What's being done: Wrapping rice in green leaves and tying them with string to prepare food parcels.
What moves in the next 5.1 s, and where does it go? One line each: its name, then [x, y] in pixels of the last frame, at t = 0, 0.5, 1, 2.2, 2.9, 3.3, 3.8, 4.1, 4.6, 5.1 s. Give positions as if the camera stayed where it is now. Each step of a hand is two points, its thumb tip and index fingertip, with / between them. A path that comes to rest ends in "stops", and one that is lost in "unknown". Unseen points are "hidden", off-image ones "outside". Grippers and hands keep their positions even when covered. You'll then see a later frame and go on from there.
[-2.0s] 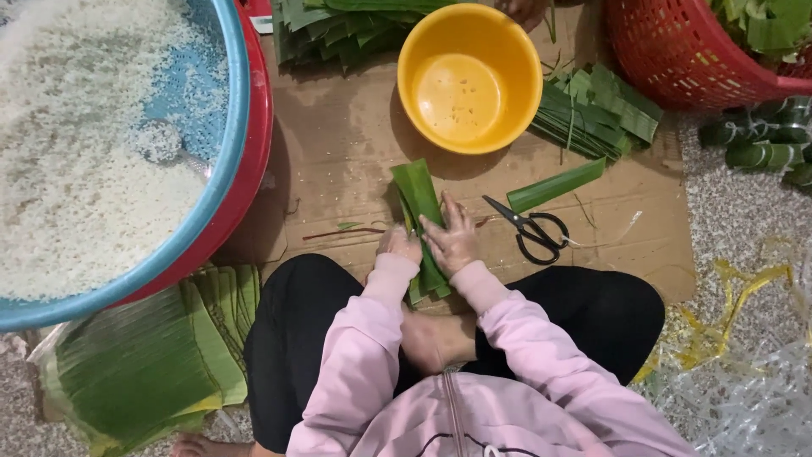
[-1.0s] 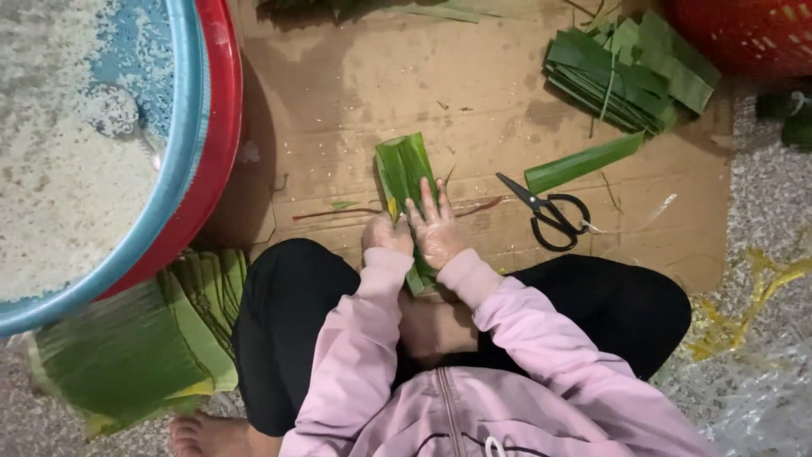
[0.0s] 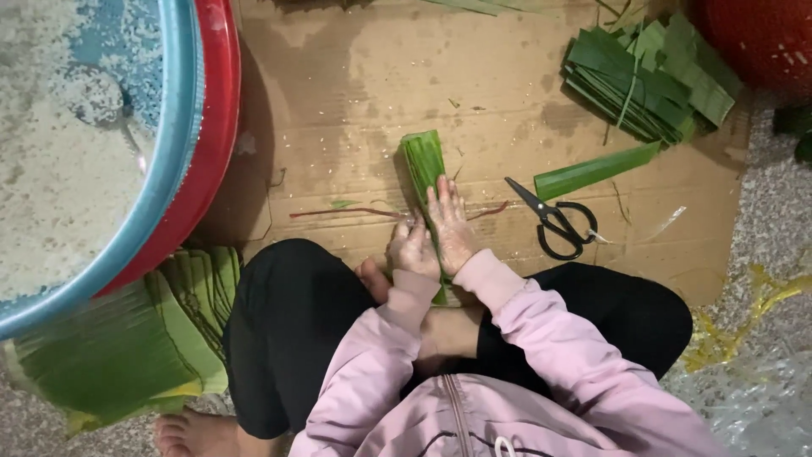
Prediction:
reddish-brown tying string: [384, 212] [384, 212] [389, 228] [414, 219] [419, 226] [418, 224] [418, 229] [424, 215] [438, 223] [460, 199]
left hand: [426, 216]/[425, 215] [442, 229]/[443, 207] [451, 233]/[441, 197] [398, 230]/[396, 227] [417, 227]/[413, 223] [416, 229]/[412, 221] [405, 224]/[408, 210] [425, 203]/[411, 194] [427, 204]/[404, 213] [435, 219]/[419, 231]
right hand: [432, 237]/[425, 187] [427, 244]/[437, 180] [452, 226]/[466, 228] [416, 213]/[419, 202] [420, 230]/[418, 230] [423, 228]/[418, 217] [410, 223]/[427, 212] [417, 214]/[425, 211] [439, 207]/[443, 209] [473, 175]/[454, 184]

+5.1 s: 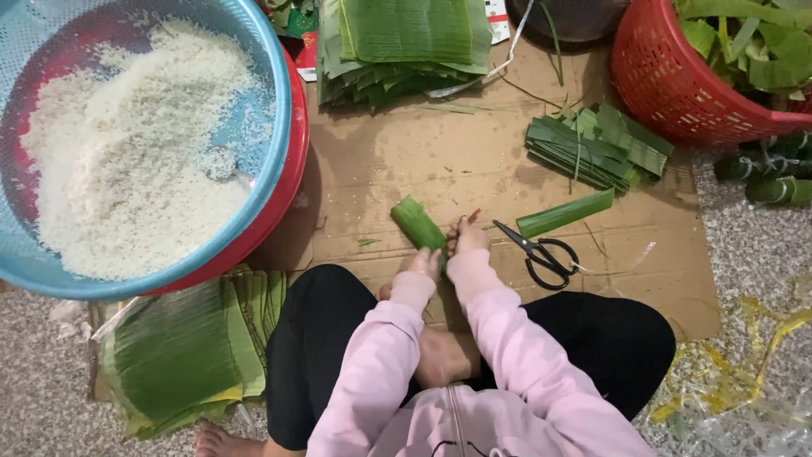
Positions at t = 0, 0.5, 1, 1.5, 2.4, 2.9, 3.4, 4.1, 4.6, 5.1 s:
banana leaf rice roll: [434, 246] [440, 250] [440, 254] [441, 255] [437, 251] [436, 256] [451, 257] [455, 251] [440, 275] [435, 271]
reddish-brown tying string: [457, 232] [462, 227] [436, 253] [435, 255] [443, 251] [446, 258] [457, 254] [453, 254] hidden hidden
left hand: [440, 253]/[429, 267] [441, 262]/[435, 270] [434, 257]/[427, 262] [438, 261]/[435, 252] [430, 253]/[423, 250] [405, 240]/[402, 239] [420, 271]/[427, 281] [423, 275]/[420, 291] [420, 285]/[409, 243] [442, 287]/[435, 240]
right hand: [468, 218]/[454, 227] [460, 219]/[457, 230] [435, 254]/[435, 241] [441, 264]/[438, 254] [459, 258]/[459, 252] [476, 275]/[459, 250] [479, 268]/[456, 235] [459, 248]/[472, 246] [434, 289]/[446, 244] [462, 286]/[467, 227]

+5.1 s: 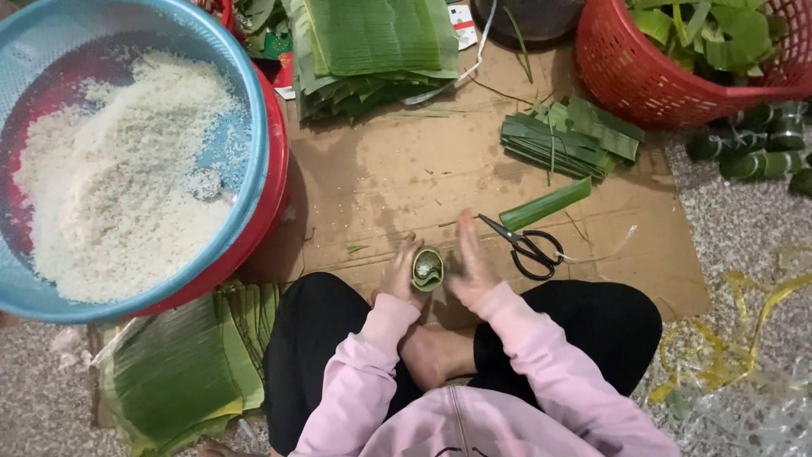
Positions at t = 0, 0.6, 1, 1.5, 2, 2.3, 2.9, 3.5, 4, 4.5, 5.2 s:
banana leaf rice roll: [426, 270] [430, 274] [428, 263] [427, 249] [428, 247] [431, 251] [433, 256] [431, 261] [430, 259] [429, 257] [425, 251]
black scissors: [520, 244] [512, 235] [502, 239] [490, 249] [486, 243] [477, 245] [488, 238] [482, 235] stops
left hand: [434, 285]/[423, 241] [436, 293]/[434, 245] [420, 248]/[421, 246] [441, 257]/[435, 241] [442, 256]/[436, 238] [446, 259]/[440, 239] [451, 265]/[441, 240] [439, 275]/[432, 237] [433, 275]/[429, 233] [421, 255]/[425, 238] [419, 248]/[418, 234]
right hand: [449, 281]/[447, 222] [519, 243]/[523, 243] [508, 259]/[513, 236] [490, 299]/[502, 231] [497, 265]/[497, 236] [483, 266]/[485, 235] [488, 254]/[493, 237] [453, 261]/[429, 253] [444, 270]/[445, 229] [429, 255]/[428, 242] [426, 247]/[420, 241]

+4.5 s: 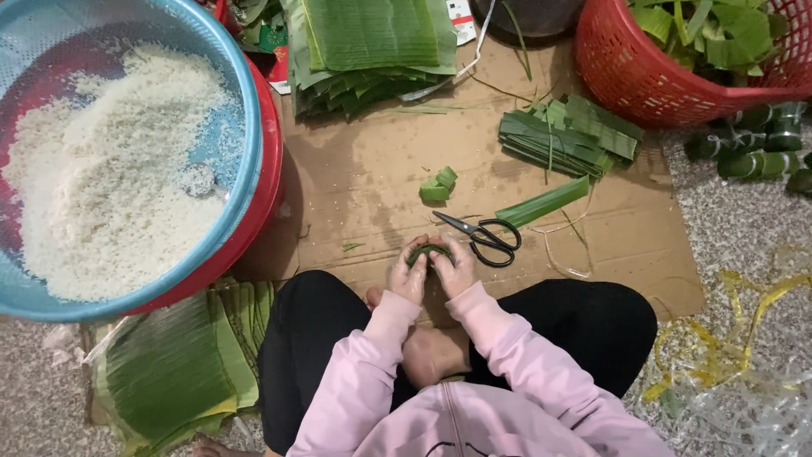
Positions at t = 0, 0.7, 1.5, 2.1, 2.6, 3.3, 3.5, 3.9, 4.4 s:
left hand: [422, 256]/[425, 239] [420, 249]/[419, 235] [426, 262]/[417, 237] [425, 263]/[414, 245] [427, 268]/[419, 248] [440, 278]/[433, 251] [435, 268]/[426, 251] [417, 254]/[411, 246] [421, 258]/[412, 244]
right hand: [430, 256]/[428, 243] [426, 248]/[420, 241] [430, 249]/[429, 250] [423, 252]/[419, 250] [441, 270]/[431, 248] [438, 273]/[424, 253] [438, 271]/[422, 250] [424, 262]/[420, 240] [418, 265]/[416, 240]

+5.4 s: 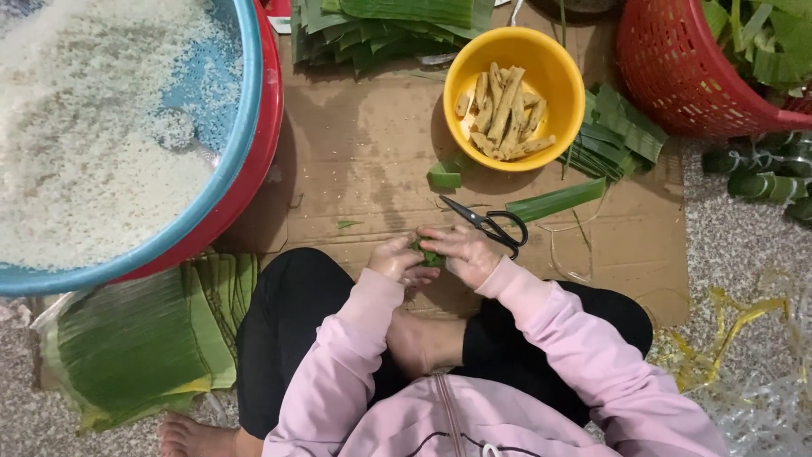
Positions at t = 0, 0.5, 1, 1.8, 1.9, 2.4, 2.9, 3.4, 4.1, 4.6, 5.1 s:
banana leaf rice roll: [429, 254] [413, 242] [426, 249] [423, 247] [425, 244] [425, 244] [426, 243] [421, 248] [423, 240] [417, 244] [422, 247]
yellow plastic bowl: [514, 99] [514, 99] [506, 103] [412, 100] stops
long green leaf strip: [556, 201] [556, 201] [556, 201] [525, 187] [530, 182] [485, 222] [439, 262] [426, 269] [430, 240] [430, 240] [434, 249]
stack of cut leaf strips: [599, 147] [599, 147] [599, 147] [599, 147] [599, 147] hidden hidden hidden hidden [567, 154] [544, 182]
left hand: [418, 256]/[414, 235] [425, 238]/[404, 221] [424, 255]/[407, 229] [421, 252]/[404, 227] [421, 250]/[404, 224] [428, 250]/[413, 226] [425, 257]/[418, 225] [413, 251]/[412, 227] [434, 263]/[409, 210] [431, 263]/[416, 224] [437, 263]/[420, 227]
right hand: [448, 257]/[419, 244] [431, 240]/[420, 211] [524, 145]/[527, 153] [523, 211]/[540, 182] [511, 215]/[530, 177] [471, 208]/[468, 201] [433, 272]/[429, 231] [427, 264]/[411, 239] [447, 242]/[424, 216] [563, 205]/[578, 172] [566, 185]/[571, 179]

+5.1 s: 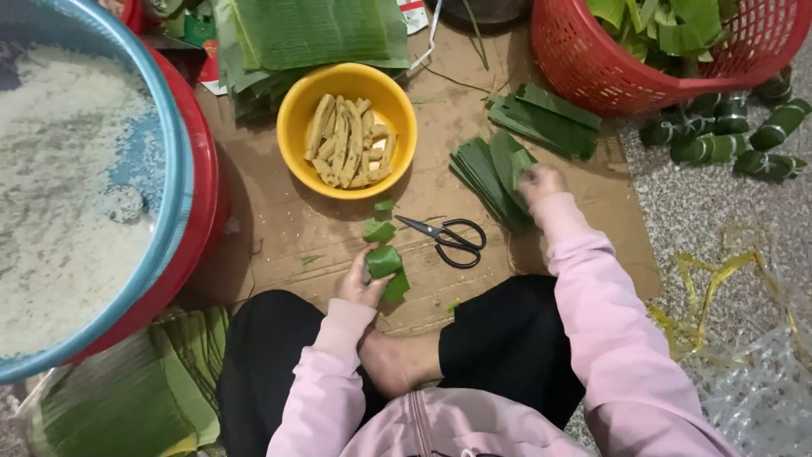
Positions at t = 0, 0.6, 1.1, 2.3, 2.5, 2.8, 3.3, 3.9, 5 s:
banana leaf rice roll: [383, 263] [395, 262] [397, 264] [393, 255] [393, 252] [396, 248] [411, 250] [425, 263] [427, 239]
dark green leaf strip: hidden [409, 268] [396, 292] [393, 254] [393, 251] [396, 247] [411, 249] [427, 263] [428, 238]
white plastic string: [510, 246] [510, 246] [510, 246] [510, 246] [514, 245] [517, 223] [415, 215] [400, 265] [406, 247]
left hand: [401, 276]/[378, 244] [405, 262]/[384, 244] [411, 261]/[400, 238] [420, 250]/[362, 227] [417, 251]/[366, 228] [419, 246]/[375, 226] [425, 255]/[394, 228] [430, 270]/[406, 228] [426, 250]/[416, 231]
right hand: [517, 181]/[522, 175] [420, 252]/[407, 238] [394, 260]/[399, 249] [421, 257]/[421, 237] [511, 249]/[516, 251] [511, 225]/[520, 232] [450, 229]/[447, 225] [418, 243]/[421, 243] [416, 225]/[416, 217]

